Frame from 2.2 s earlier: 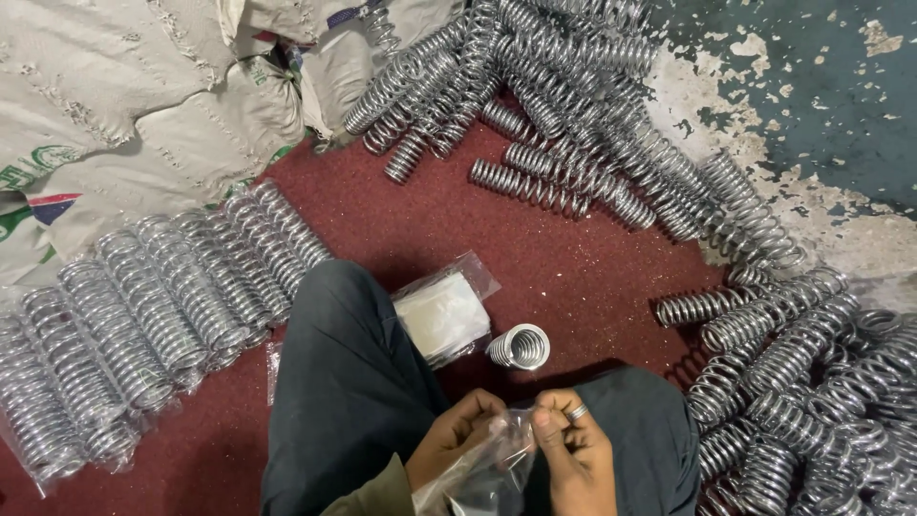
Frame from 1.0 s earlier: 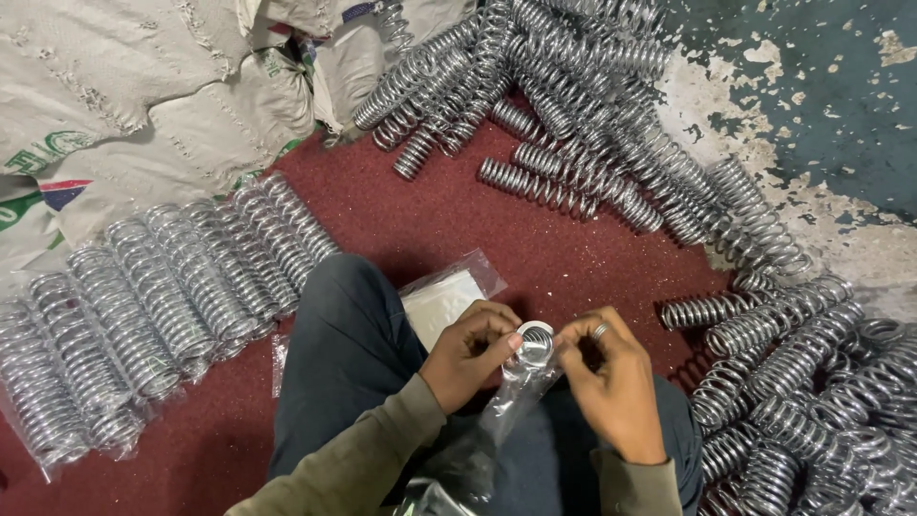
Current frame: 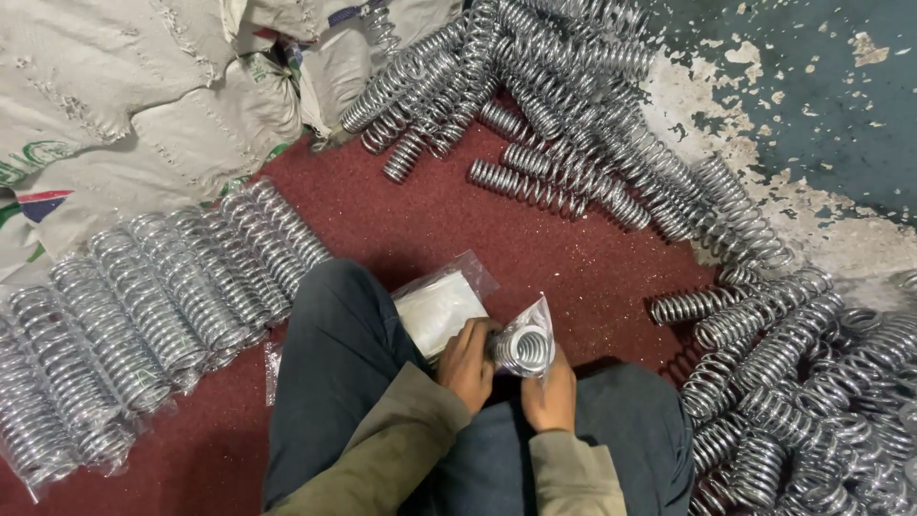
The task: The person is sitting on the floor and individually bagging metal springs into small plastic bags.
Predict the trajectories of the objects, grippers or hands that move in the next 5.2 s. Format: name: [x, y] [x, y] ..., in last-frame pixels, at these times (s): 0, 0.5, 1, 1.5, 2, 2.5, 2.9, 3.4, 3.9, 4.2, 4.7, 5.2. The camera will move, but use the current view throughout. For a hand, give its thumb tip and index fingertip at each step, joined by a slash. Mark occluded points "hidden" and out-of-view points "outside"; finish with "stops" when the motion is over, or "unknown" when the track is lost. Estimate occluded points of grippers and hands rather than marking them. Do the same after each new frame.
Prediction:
chrome coil spring: [521, 350] [518, 324] [526, 402] [497, 384] [34, 333] [66, 362] stops
clear plastic bag: [524, 341] [521, 319] [526, 399] [498, 384] [34, 334] [66, 362] stops
chrome coil spring: [527, 189] [527, 189] [527, 189] [527, 189] [527, 189] [527, 189] [506, 205] [510, 335] [531, 341] stops
clear plastic bag: hidden hidden hidden hidden hidden hidden [444, 282] [444, 279] [498, 387] [545, 470] [494, 467] [577, 362]
left hand: [475, 367]/[500, 334] [520, 367]/[499, 327] [554, 404]/[538, 406] [465, 413]/[452, 382] [101, 375]/outside [165, 407]/[91, 361] [409, 308]/[400, 278] [442, 267]/[433, 249] [488, 373]/[479, 369] [444, 484]/[502, 509] [484, 377]/[491, 427] [527, 307]/[534, 317]
right hand: [537, 370]/[535, 343] [499, 402]/[533, 339] [525, 403]/[529, 398] [524, 427]/[506, 378] [464, 455]/[463, 399] [589, 233]/[592, 224] [527, 245]/[532, 252] [505, 354]/[520, 354] [520, 388]/[558, 347] [592, 423]/[571, 429] [542, 426]/[539, 434] [575, 312]/[561, 331]

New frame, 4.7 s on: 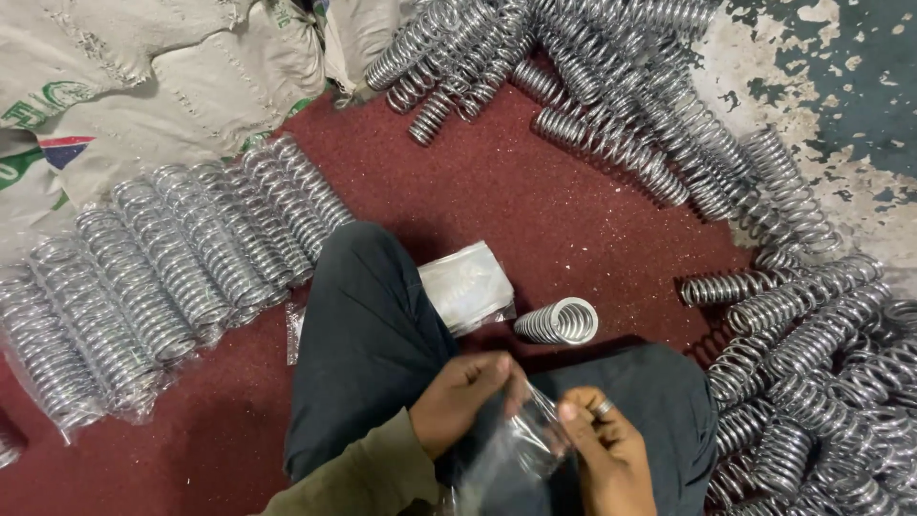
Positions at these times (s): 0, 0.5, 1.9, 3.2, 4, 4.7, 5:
chrome coil spring: [557, 322] [557, 322] [539, 310] [257, 196] [259, 209] stops
clear plastic bag: [513, 444] [601, 344] [541, 306] [257, 196] [259, 209] stops
chrome coil spring: [595, 142] [595, 142] [595, 142] [595, 142] [573, 185] [540, 341] [540, 339]
clear plastic bag: hidden hidden hidden hidden [468, 282] [462, 257] [466, 284]
left hand: [510, 355]/[514, 406] [554, 285]/[559, 295] [544, 391]/[522, 320] [290, 202]/[220, 150] [458, 273]/[439, 257] [432, 238]/[437, 232] [459, 225]/[493, 223]
right hand: [564, 406]/[559, 414] [602, 293]/[585, 311] [568, 345]/[555, 328] [548, 341]/[547, 303] [588, 201]/[606, 217] [532, 354]/[558, 362] [519, 350]/[573, 303]

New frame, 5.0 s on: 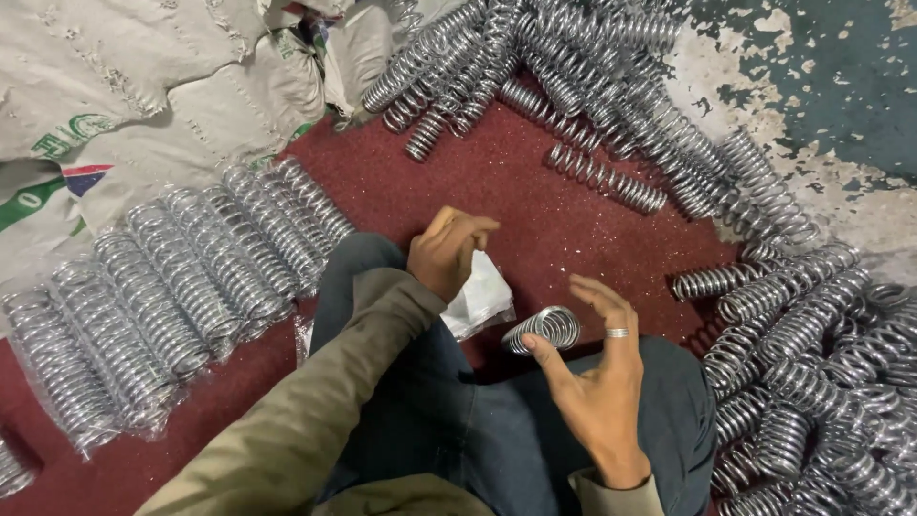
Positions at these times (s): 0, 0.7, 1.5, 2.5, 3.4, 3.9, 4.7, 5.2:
clear plastic bag: [473, 284] [466, 287] [575, 421] [513, 420] [542, 327] [552, 312] [549, 331] [544, 334]
left hand: [463, 230]/[495, 226] [466, 283]/[465, 287] [541, 382]/[543, 387] [514, 354]/[516, 394] [503, 328]/[500, 330] [511, 336]/[499, 324] [463, 497]/[462, 502] [485, 498]/[494, 496]
right hand: [526, 336]/[573, 290] [549, 418]/[558, 408] [651, 404]/[646, 400] [561, 413]/[558, 420] [549, 345]/[552, 335] [548, 337]/[561, 318] [546, 356]/[563, 332] [535, 349]/[553, 342]

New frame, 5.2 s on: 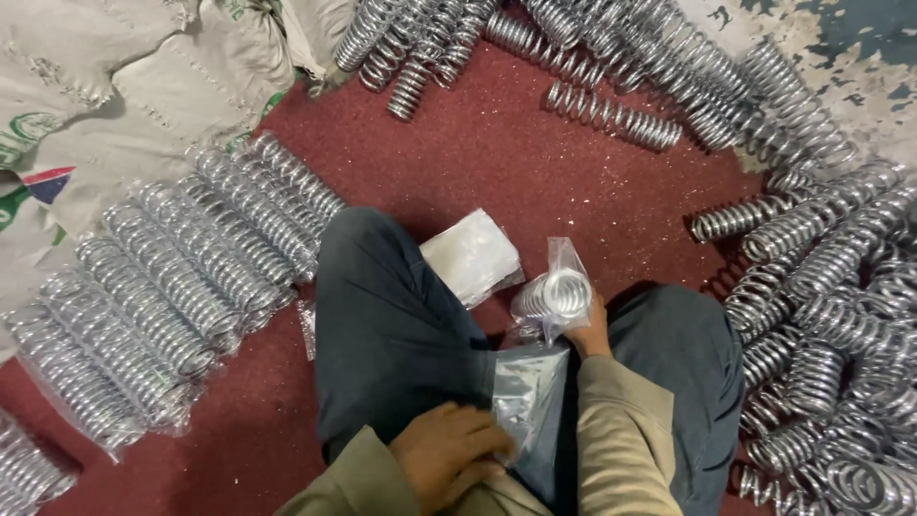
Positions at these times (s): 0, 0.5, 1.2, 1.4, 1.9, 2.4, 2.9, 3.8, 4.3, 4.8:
chrome coil spring: [553, 297] [552, 300] [559, 305] [565, 287] [545, 312] [560, 355] [308, 193] [263, 206] stops
clear plastic bag: [555, 290] [552, 286] [562, 299] [568, 282] [545, 312] [561, 355] [308, 193] [263, 206] stops
chrome coil spring: [612, 116] [612, 116] [612, 116] [612, 116] [612, 116] [612, 116] [612, 116] [612, 116] [575, 196] [577, 272]
clear plastic bag: [527, 401] [516, 412] [378, 348] [378, 348] [378, 348] [378, 348] [378, 348] [378, 348] [446, 285] [454, 194]
left hand: [505, 467]/[514, 465] [479, 455]/[484, 460] [547, 316]/[548, 276] [546, 307]/[532, 287] [565, 337]/[557, 275] [612, 423]/[607, 356] [357, 232]/[291, 195] [445, 265]/[432, 243] [413, 311]/[411, 309] [443, 256]/[418, 223]
right hand: [547, 306]/[565, 295] [546, 314]/[566, 305] [566, 335]/[564, 314] [548, 329]/[562, 301] [564, 291]/[566, 294] [606, 382]/[598, 321] [451, 367]/[463, 284] [566, 210]/[598, 156] [564, 236]/[593, 211] [544, 294]/[579, 246]

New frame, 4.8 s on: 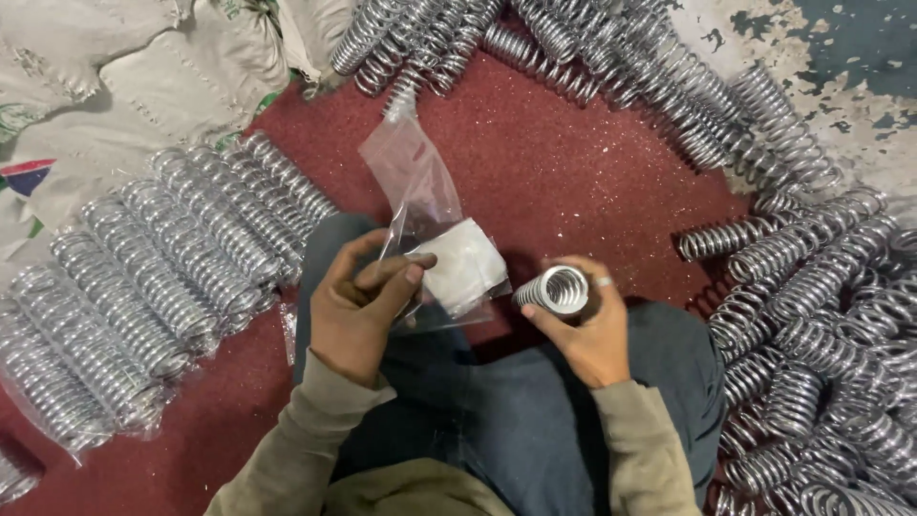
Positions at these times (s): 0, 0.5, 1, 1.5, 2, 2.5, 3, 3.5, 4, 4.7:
chrome coil spring: [553, 292] [540, 290] [540, 290] [540, 290] [540, 290] [540, 290] [549, 284] [546, 295] [526, 287] [529, 388]
clear plastic bag: [418, 215] [431, 310] [503, 494] [534, 466] [501, 431] [529, 332] [539, 306] [543, 293] [523, 283] [512, 394]
left hand: [419, 270]/[396, 235] [435, 347]/[411, 309] [551, 409]/[554, 403] [538, 408]/[544, 410] [505, 356]/[509, 393] [534, 270]/[536, 281] [518, 279]/[514, 287] [521, 316]/[524, 279] [537, 351]/[509, 287] [555, 423]/[567, 367]
right hand: [522, 311]/[559, 264] [573, 377]/[563, 376] [569, 386]/[565, 380] [570, 395]/[564, 400] [565, 382]/[564, 402] [580, 278]/[579, 285] [549, 280]/[554, 283] [569, 320]/[564, 287] [533, 344]/[545, 295] [551, 389]/[555, 323]

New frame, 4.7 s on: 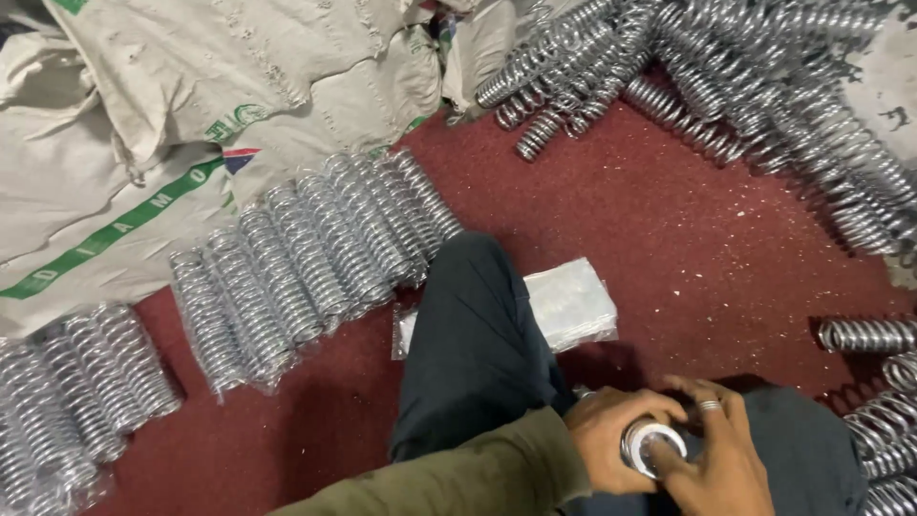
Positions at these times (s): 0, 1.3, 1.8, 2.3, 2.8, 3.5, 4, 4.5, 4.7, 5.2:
chrome coil spring: [642, 437] [413, 211] [365, 236] hidden hidden hidden hidden hidden hidden hidden
clear plastic bag: [642, 437] [413, 212] [365, 236] hidden hidden hidden hidden hidden hidden hidden
row of bagged springs: [312, 261] [303, 232] [247, 257] [318, 231] stops
chrome coil spring: [547, 123] [547, 123] [547, 123] [547, 123] [598, 92] [817, 125] stops
chrome coil spring: hidden hidden hidden hidden [587, 49] [573, 97] [616, 182] [633, 237] stops
chrome coil spring: [603, 86] [603, 86] [603, 86] [603, 86] [603, 86] [603, 86] [603, 86] [616, 65] [615, 63] [619, 114]
left hand: [661, 482]/[681, 427] [459, 228]/[449, 220] [399, 252]/[394, 254] [468, 191]/[468, 165] [580, 95]/[552, 66] [574, 165]/[537, 121] [575, 208]/[590, 184] [591, 139]/[614, 102] [602, 127]/[602, 107] [627, 168]/[642, 153]
right hand: [655, 445]/[667, 379] [669, 373]/[675, 351] [681, 380]/[691, 360] [647, 382]/[652, 351] [641, 364]/[647, 339] [645, 370]/[655, 351] [638, 376]/[657, 352] [640, 374]/[653, 357] [642, 372]/[651, 356] [650, 361]/[655, 338]

